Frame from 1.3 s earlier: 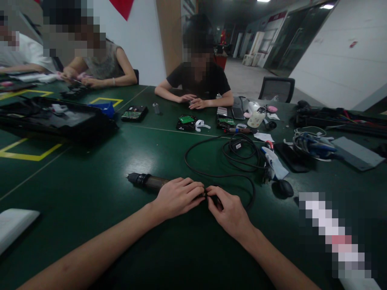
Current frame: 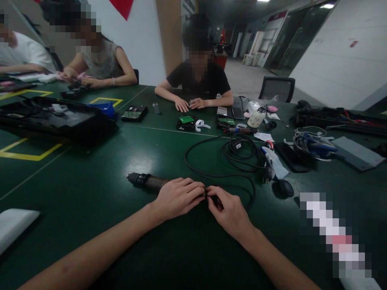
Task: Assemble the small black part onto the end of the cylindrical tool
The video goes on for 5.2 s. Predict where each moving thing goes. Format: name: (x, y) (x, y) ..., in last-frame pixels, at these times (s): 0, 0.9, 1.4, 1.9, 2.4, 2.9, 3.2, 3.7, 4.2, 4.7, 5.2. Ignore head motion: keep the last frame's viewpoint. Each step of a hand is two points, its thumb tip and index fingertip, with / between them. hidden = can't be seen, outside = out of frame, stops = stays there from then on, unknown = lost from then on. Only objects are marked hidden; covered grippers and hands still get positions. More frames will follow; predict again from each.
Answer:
corded cylindrical electric screwdriver: (162, 185) (162, 185) (162, 186) (151, 176) (101, 161) (108, 161) (144, 169) (160, 172) (162, 181) stops
left hand: (201, 198)/(202, 192) (201, 201)/(206, 194) (202, 198)/(206, 192) (187, 184)/(190, 180) (144, 156)/(144, 152) (155, 162)/(156, 158) (181, 180)/(183, 178) (184, 197)/(190, 181) (188, 196)/(188, 180) (195, 199)/(199, 189) (199, 198)/(201, 189)
right hand: (210, 199)/(206, 196) (210, 199)/(205, 196) (210, 199)/(205, 196) (211, 197)/(205, 188) (215, 194)/(208, 187) (215, 195)/(207, 187) (209, 201)/(202, 193) (210, 200)/(207, 198) (210, 198)/(205, 191) (208, 200)/(204, 196) (210, 198)/(206, 195)

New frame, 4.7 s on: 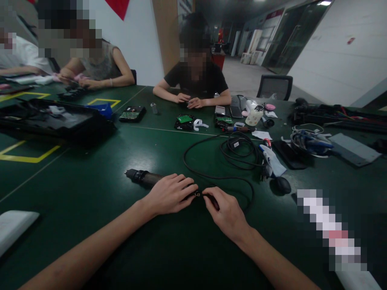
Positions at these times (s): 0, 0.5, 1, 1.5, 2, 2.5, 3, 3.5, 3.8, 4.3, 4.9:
left hand: (194, 197)/(198, 188) (197, 196)/(199, 188) (197, 195)/(203, 186) (198, 196)/(207, 185) stops

